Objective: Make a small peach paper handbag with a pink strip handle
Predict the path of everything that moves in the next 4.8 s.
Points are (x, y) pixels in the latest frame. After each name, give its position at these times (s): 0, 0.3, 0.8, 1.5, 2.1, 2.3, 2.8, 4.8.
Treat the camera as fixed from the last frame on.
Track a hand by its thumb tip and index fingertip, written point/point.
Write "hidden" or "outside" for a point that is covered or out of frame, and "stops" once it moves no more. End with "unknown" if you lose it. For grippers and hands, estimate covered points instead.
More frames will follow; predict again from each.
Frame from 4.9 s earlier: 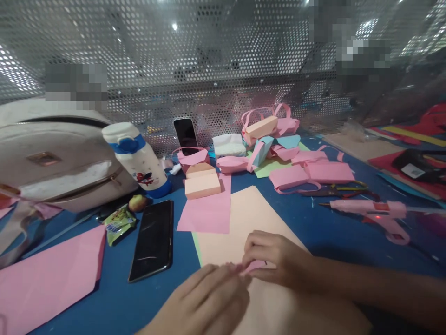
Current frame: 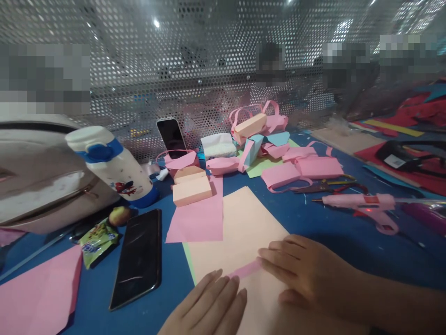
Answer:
pink paper strip: (244, 271) (243, 272) (246, 273) (239, 298) (240, 297) (236, 293) (234, 292) (243, 284)
left hand: (234, 332)/(246, 297) (235, 332)/(243, 298) outside/(244, 300) (242, 299)/(240, 315) (237, 300)/(247, 312) (233, 295)/(238, 316) (228, 284)/(232, 303) (223, 297)/(234, 299)
right hand: (275, 295)/(257, 263) (274, 306)/(255, 268) (264, 277)/(258, 272) (236, 301)/(264, 284) (241, 303)/(260, 283) (237, 301)/(255, 282) (236, 302)/(258, 281) unknown

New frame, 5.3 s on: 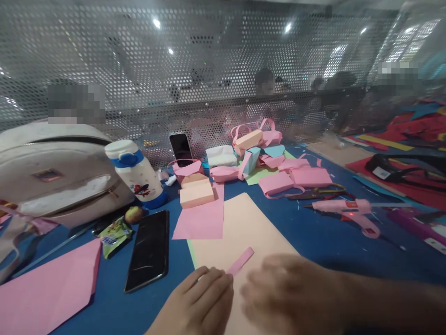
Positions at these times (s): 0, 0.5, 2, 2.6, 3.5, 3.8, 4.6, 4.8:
right hand: (252, 306)/(237, 293) (239, 256)/(237, 260) (284, 207)/(267, 206) (278, 203)/(267, 203) (297, 201)/(288, 203) (306, 207)/(305, 208) (312, 218)/(296, 220) (308, 215)/(295, 218)

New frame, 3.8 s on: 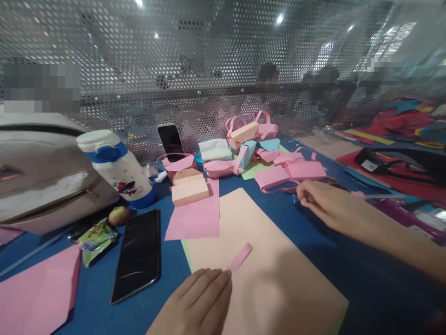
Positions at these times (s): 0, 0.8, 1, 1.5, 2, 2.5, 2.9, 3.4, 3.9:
right hand: (305, 201)/(303, 203) (309, 212)/(293, 214) (306, 209)/(293, 212) (303, 204)/(301, 209) (306, 206)/(292, 208) (303, 198)/(300, 204) (293, 203)/(292, 206) (301, 203)/(286, 204) (280, 212)/(281, 222)

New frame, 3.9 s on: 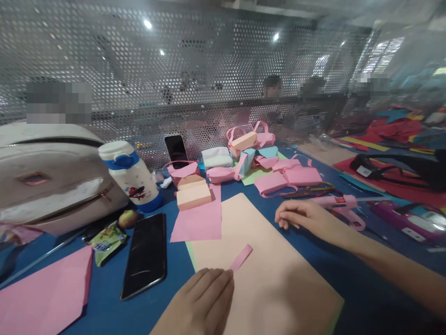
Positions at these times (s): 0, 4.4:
pink hot glue gun: (338, 204) (259, 248)
left hand: (224, 300)/(236, 282) (221, 286)/(232, 278)
right hand: (277, 214)/(278, 223) (267, 265)/(257, 264)

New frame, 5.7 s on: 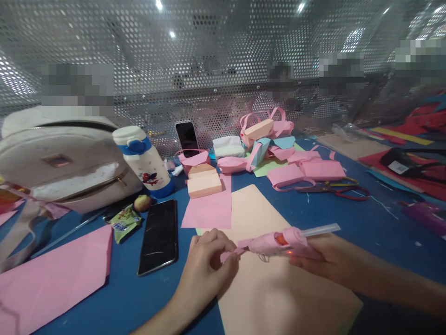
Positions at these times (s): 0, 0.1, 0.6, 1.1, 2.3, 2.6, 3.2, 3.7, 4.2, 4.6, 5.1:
pink hot glue gun: (280, 243) (281, 243) (281, 241) (303, 216) (374, 212) stops
left hand: (232, 252)/(239, 260) (229, 252)/(238, 260) (231, 247)/(237, 258) (232, 247)/(233, 259) (234, 247)/(233, 259) (228, 249)/(229, 260) (222, 247)/(222, 261) (225, 253)/(224, 268) stops
right hand: (285, 259)/(271, 251) (286, 259)/(269, 248) (286, 258)/(271, 256) (307, 236)/(301, 251) (406, 262)/(383, 247) (253, 240)/(241, 237) (244, 239)/(244, 244) (242, 245)/(246, 250) stops

